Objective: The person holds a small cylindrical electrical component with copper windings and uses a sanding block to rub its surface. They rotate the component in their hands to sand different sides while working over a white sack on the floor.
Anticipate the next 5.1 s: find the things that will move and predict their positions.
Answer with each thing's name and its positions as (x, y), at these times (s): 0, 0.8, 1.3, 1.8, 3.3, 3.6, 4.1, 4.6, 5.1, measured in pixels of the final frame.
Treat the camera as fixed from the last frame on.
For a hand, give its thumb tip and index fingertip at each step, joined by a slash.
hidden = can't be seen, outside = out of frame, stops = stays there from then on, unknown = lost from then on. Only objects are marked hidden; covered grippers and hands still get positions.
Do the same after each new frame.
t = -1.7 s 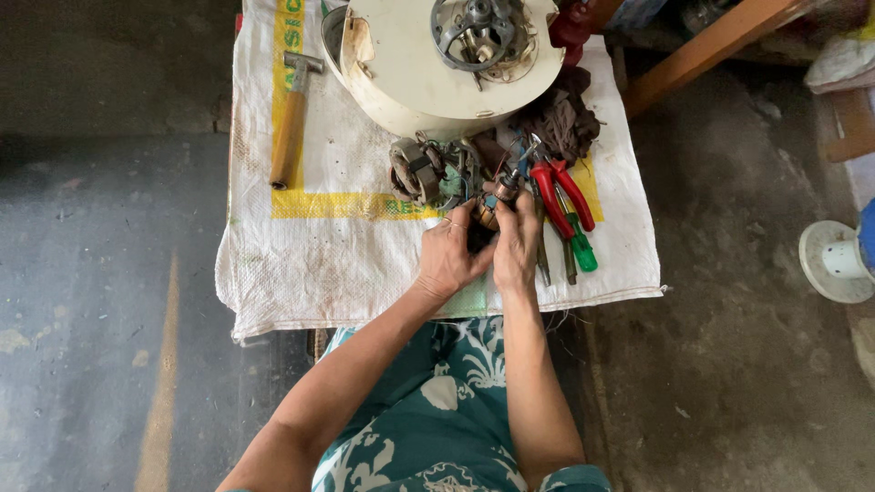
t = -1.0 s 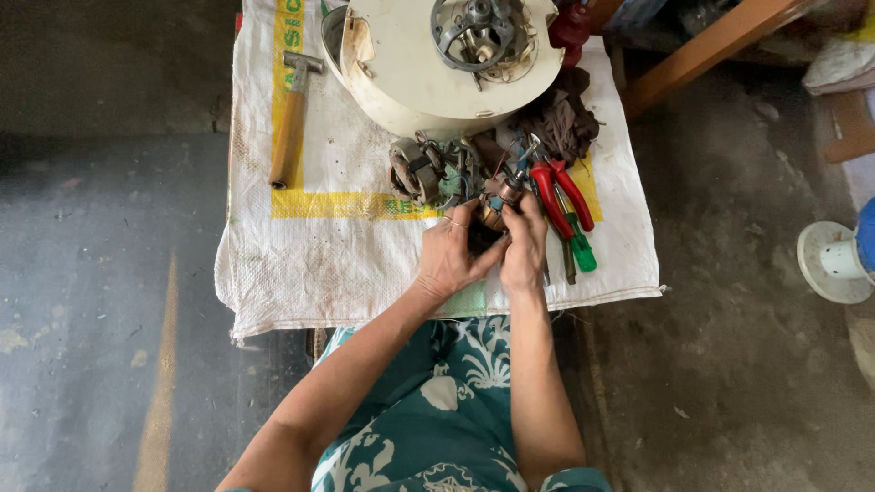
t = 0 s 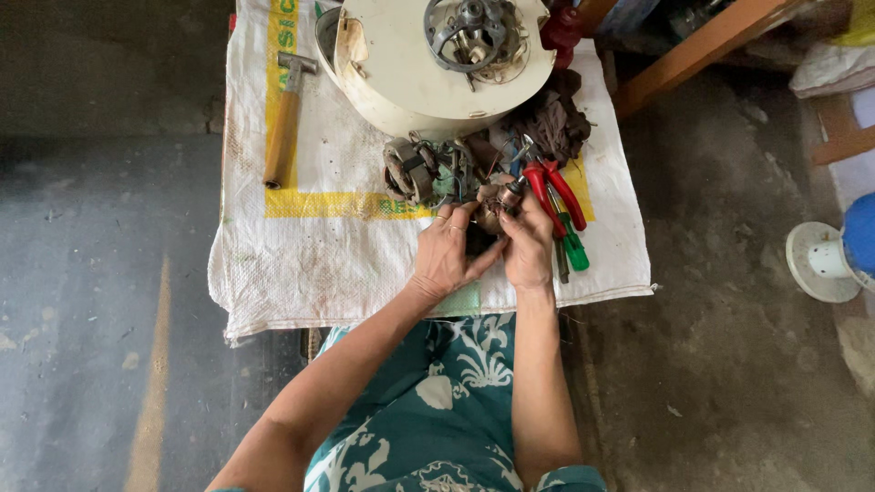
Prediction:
copper-wound motor armature: (494, 216) (492, 212) (493, 212) (493, 213) (494, 214) (493, 215) (485, 210) (474, 209) (473, 208)
left hand: (501, 243)/(473, 198) (501, 238)/(473, 199) (500, 238)/(473, 199) (501, 240)/(473, 199) (502, 241)/(476, 200) (502, 242)/(472, 199) (495, 235)/(470, 194) (483, 233)/(465, 199) (482, 231)/(464, 197)
right hand: (501, 214)/(501, 178) (509, 206)/(494, 181) (509, 206)/(496, 180) (510, 205)/(496, 181) (506, 206)/(499, 182) (513, 208)/(497, 185) (512, 210)/(495, 179) (517, 214)/(517, 194) (506, 217)/(510, 193)

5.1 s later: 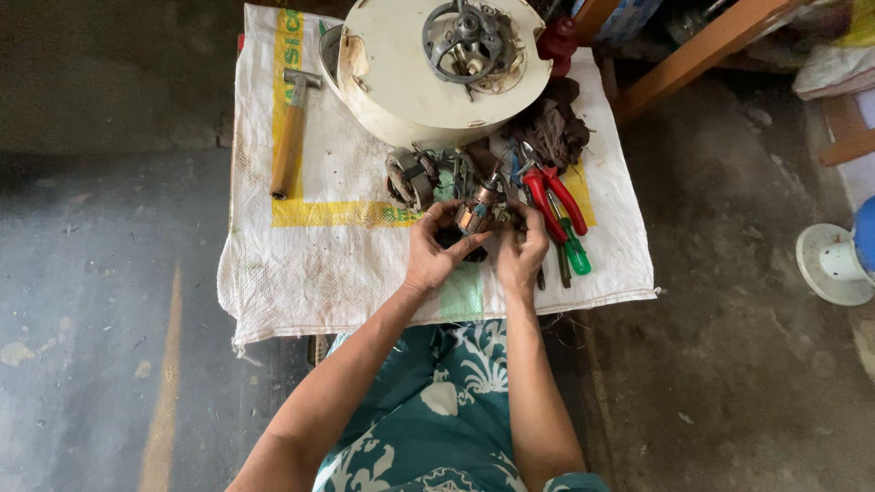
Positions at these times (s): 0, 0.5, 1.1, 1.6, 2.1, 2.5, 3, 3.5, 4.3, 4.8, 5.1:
copper-wound motor armature: (476, 216) (461, 222) (460, 218) (470, 220) (475, 220) (476, 221) (477, 222) (480, 228) stops
brown sanding block: (481, 156) (481, 156) (481, 156) (485, 152) (525, 207) (534, 193) (516, 205) (513, 204) (516, 209) (517, 212) (525, 214)
left hand: (485, 239)/(467, 206) (451, 242)/(457, 207) (453, 238)/(459, 206) (465, 240)/(468, 205) (477, 240)/(477, 207) (476, 241)/(477, 208) (480, 242)/(480, 209) (486, 248)/(485, 216) (486, 254)/(486, 223) stops
right hand: (509, 225)/(513, 201) (515, 230)/(519, 208) (526, 209)/(525, 194) (486, 157)/(496, 137) (510, 202)/(522, 207) (528, 192)/(540, 180) (501, 204)/(514, 191) (493, 204)/(508, 199) (496, 207)/(516, 213) (495, 211)/(513, 213) (504, 214)/(517, 209)

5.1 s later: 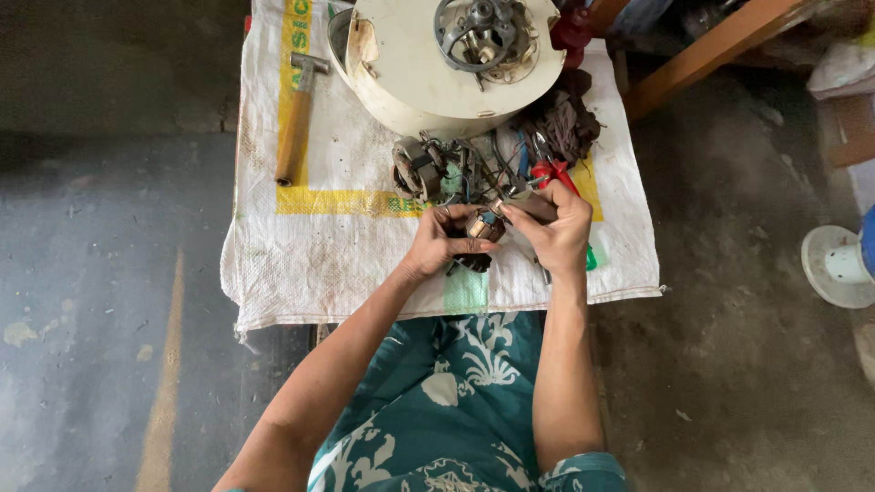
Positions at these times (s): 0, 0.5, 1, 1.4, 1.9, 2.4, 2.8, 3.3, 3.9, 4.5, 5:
brown sanding block: (532, 206) (517, 203) (529, 208) (521, 208) (530, 210) (526, 211) (517, 209) (527, 209) (509, 204) (523, 213) (519, 208)
right hand: (510, 207)/(523, 202) (495, 201)/(515, 203) (504, 209)/(518, 200) (495, 207)/(518, 209) (504, 208)/(518, 201) (497, 211)/(514, 207) (492, 206)/(516, 208) (500, 212)/(514, 200) (490, 205)/(511, 204) (496, 211)/(510, 207) (493, 212)/(507, 203)

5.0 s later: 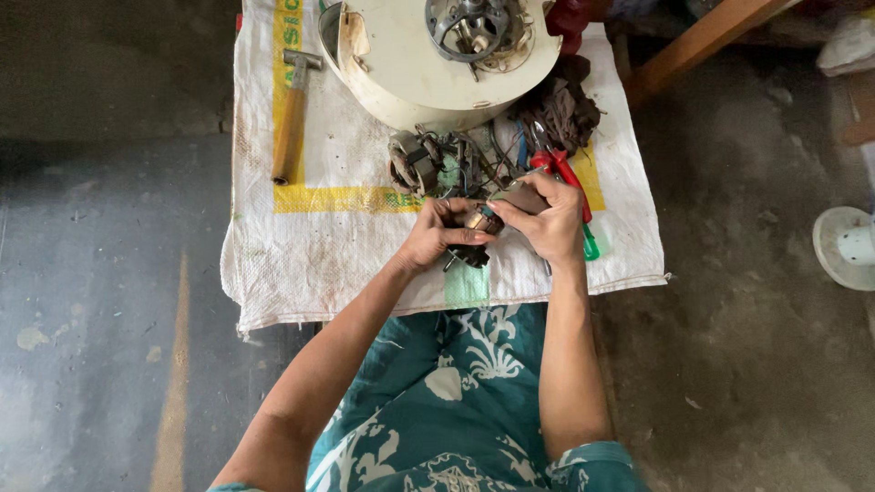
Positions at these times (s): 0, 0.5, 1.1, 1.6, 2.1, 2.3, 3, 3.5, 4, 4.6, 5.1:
brown sanding block: (521, 200) (538, 201) (525, 192) (518, 179) (522, 187) (526, 192) (522, 191) (505, 181) (525, 195) (507, 182) (520, 197)
left hand: (480, 238)/(489, 214) (468, 230)/(476, 219) (477, 239)/(487, 198) (500, 237)/(487, 209) (492, 239)/(486, 214) (492, 241)/(490, 215) (490, 242)/(485, 213) (489, 247)/(482, 220) (489, 244)/(485, 217) (492, 246)/(488, 216) (479, 243)/(481, 221)
right hand: (495, 205)/(509, 194) (523, 203)/(527, 194) (503, 189)/(513, 184) (493, 189)/(514, 184) (497, 200)/(513, 193) (498, 205)/(510, 194) (497, 205)/(512, 197) (485, 194)/(515, 178) (496, 205)/(507, 198) (487, 201)/(509, 196) (492, 206)/(505, 194)

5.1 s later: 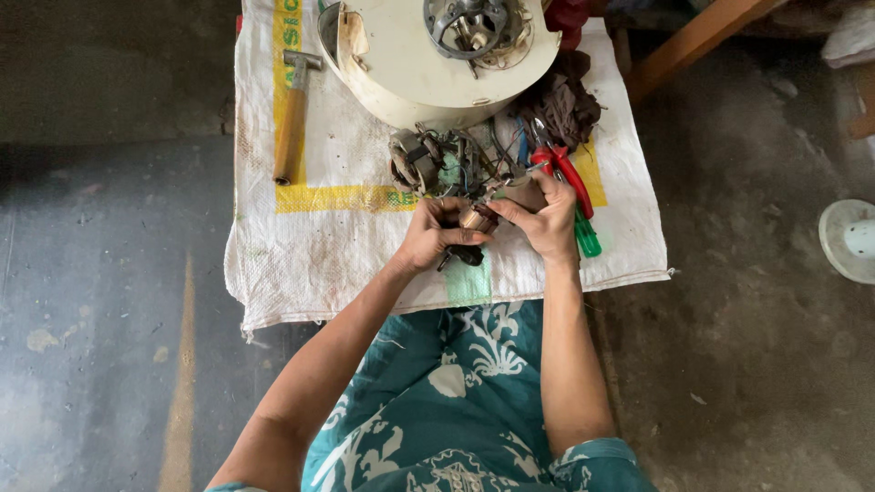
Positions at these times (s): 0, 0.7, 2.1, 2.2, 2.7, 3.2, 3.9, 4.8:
copper-wound motor armature: (476, 221) (469, 216) (478, 203) (475, 198) (475, 198) (478, 202) stops
brown sanding block: (521, 194) (539, 201) (514, 167) (509, 160) (503, 156) (505, 159) (508, 168) (503, 159)
left hand: (480, 240)/(482, 219) (470, 235)/(472, 218) (494, 227)/(473, 196) (498, 216)/(466, 183) (494, 209)/(462, 178) (492, 214)/(463, 180) stops
right hand: (493, 203)/(506, 191) (526, 199)/(529, 192) (492, 180)/(506, 167) (488, 170)/(506, 160) (483, 173)/(505, 166) (485, 171)/(516, 169) (486, 178)/(502, 175) (485, 175)/(511, 173)

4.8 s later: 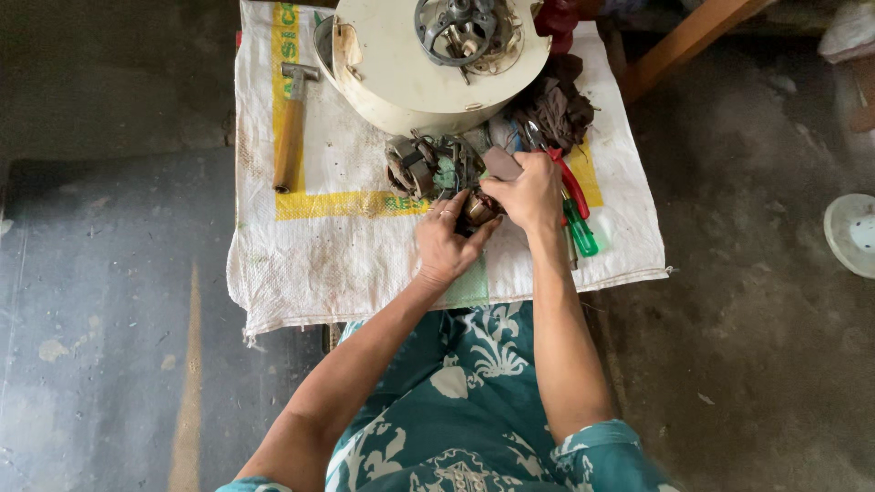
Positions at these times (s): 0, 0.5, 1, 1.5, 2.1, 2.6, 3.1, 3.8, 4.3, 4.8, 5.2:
brown sanding block: (500, 164) (514, 183) (500, 169) (532, 183) (519, 176) (510, 176) (504, 175) (496, 170) (507, 178) stops
right hand: (482, 180)/(509, 178) (490, 190)/(497, 178) (479, 181)/(502, 181) (514, 187)/(522, 173) (498, 188)/(505, 169) (486, 183)/(498, 176) (480, 185)/(494, 175) (477, 182)/(499, 173) (485, 191)/(500, 177) (483, 190)/(500, 178) (491, 191)/(502, 173)

